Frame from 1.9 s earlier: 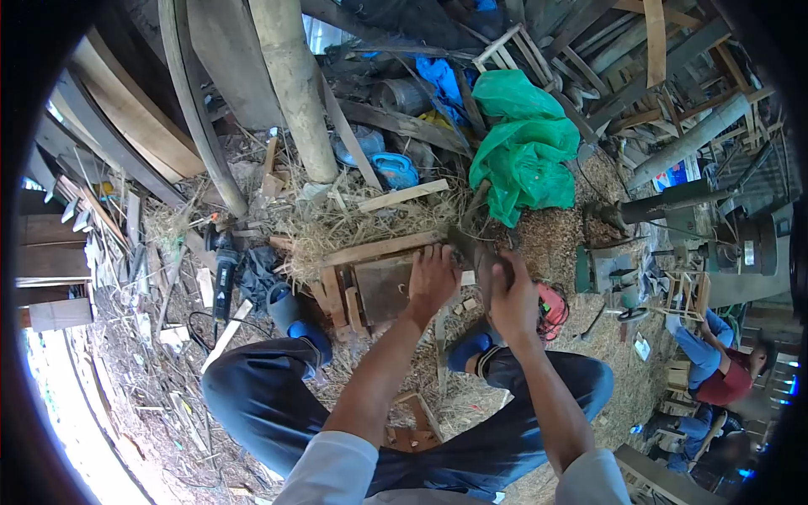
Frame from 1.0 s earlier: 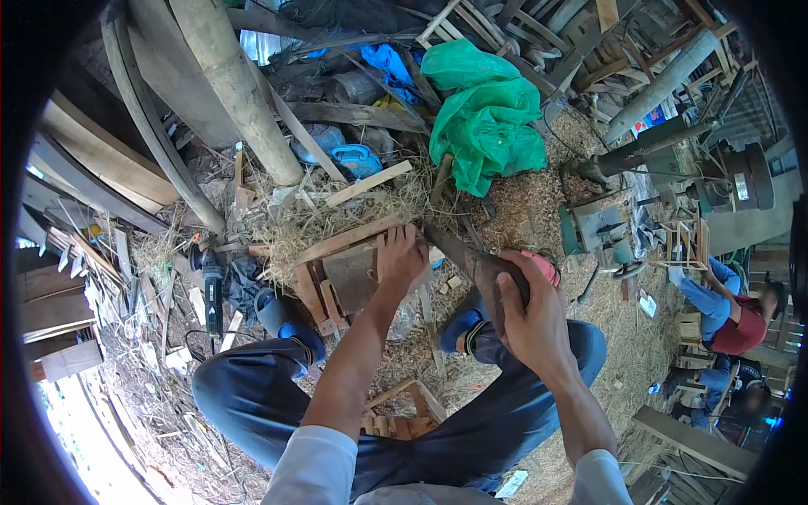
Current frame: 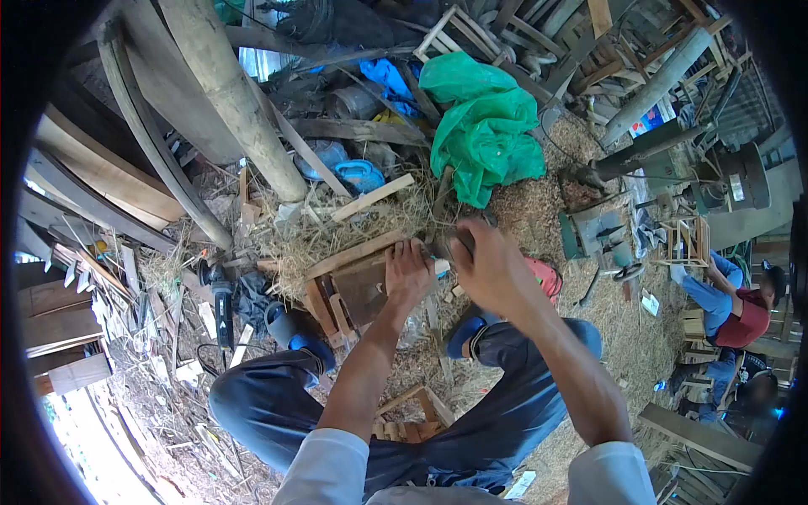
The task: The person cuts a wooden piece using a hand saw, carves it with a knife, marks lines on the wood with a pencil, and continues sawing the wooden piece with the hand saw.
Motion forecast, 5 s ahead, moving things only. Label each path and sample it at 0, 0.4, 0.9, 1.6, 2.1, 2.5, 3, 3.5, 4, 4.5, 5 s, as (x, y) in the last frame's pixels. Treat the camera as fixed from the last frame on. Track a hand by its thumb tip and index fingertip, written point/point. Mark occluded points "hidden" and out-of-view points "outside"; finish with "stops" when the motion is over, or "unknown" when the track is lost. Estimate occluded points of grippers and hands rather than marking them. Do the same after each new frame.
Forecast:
hand saw with wooden handle: (446, 246) (450, 258) (444, 260) (444, 259) (444, 252) (456, 258) (463, 253) (469, 272) (472, 286) (474, 285) (455, 263)
small pale wooden strip: (439, 266) (438, 268) (432, 267) (431, 267) (432, 267) (437, 269) (435, 267) (423, 274) (427, 274) (435, 265) (439, 273)
left hand: (425, 257)/(413, 241) (423, 259)/(413, 244) (426, 259)/(413, 244) (426, 260)/(412, 247) (421, 258)/(409, 245) (434, 278)/(430, 265) (436, 271)/(435, 255) (419, 277)/(416, 254) (412, 250)/(404, 242) (423, 246)/(414, 241) (422, 249)/(414, 245)
right hand: (459, 242)/(462, 230) (464, 271)/(467, 247) (448, 292)/(460, 265) (451, 290)/(462, 270) (452, 274)/(460, 267) (469, 280)/(475, 277) (477, 285)/(482, 282) (492, 301)/(498, 281) (495, 311)/(501, 288) (496, 310)/(502, 288) (469, 260)/(473, 250)

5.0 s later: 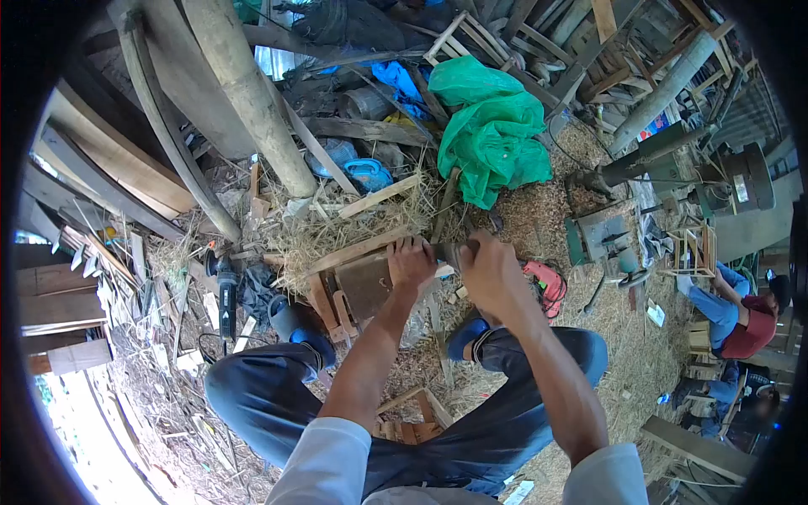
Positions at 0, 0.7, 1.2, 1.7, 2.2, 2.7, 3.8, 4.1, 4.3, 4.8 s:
hand saw with wooden handle: (454, 254) (454, 256) (448, 260) (472, 256) (468, 263) (437, 242) (485, 239) (474, 260) (471, 265) (454, 252)
right hand: (468, 251)/(473, 242) (466, 273)/(471, 255) (450, 298)/(461, 277) (495, 267)/(499, 252) (495, 271)/(500, 255) (447, 229)/(450, 227) (515, 250)/(523, 227) (498, 265)/(503, 253) (495, 270)/(500, 257) (465, 229)/(471, 231)

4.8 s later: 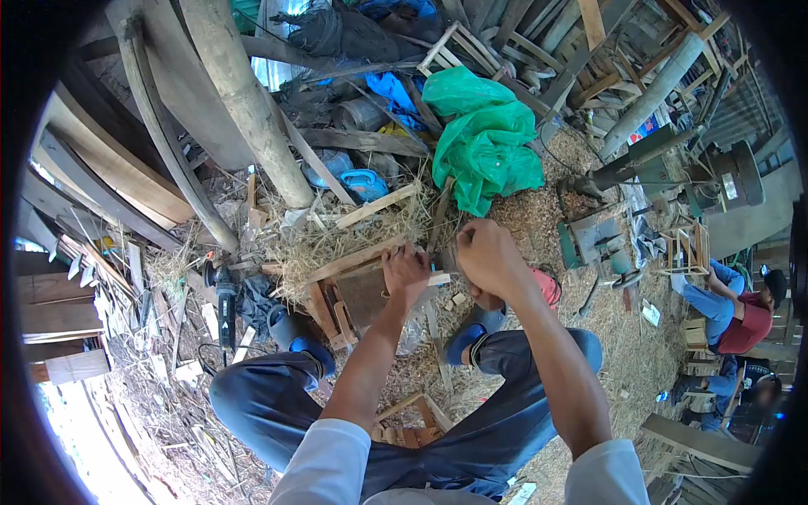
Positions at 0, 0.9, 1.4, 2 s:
hand saw with wooden handle: (452, 259) (454, 283) (445, 248) (371, 184)
small pale wooden strip: (437, 279) (433, 274) (411, 244) (343, 215)
left hand: (422, 256)/(411, 245) (421, 254)/(412, 245) (417, 262)/(415, 243) (346, 221)/(339, 206)
right hand: (462, 237)/(467, 238) (457, 309)/(470, 291) (473, 277)/(471, 281) (448, 231)/(445, 237)

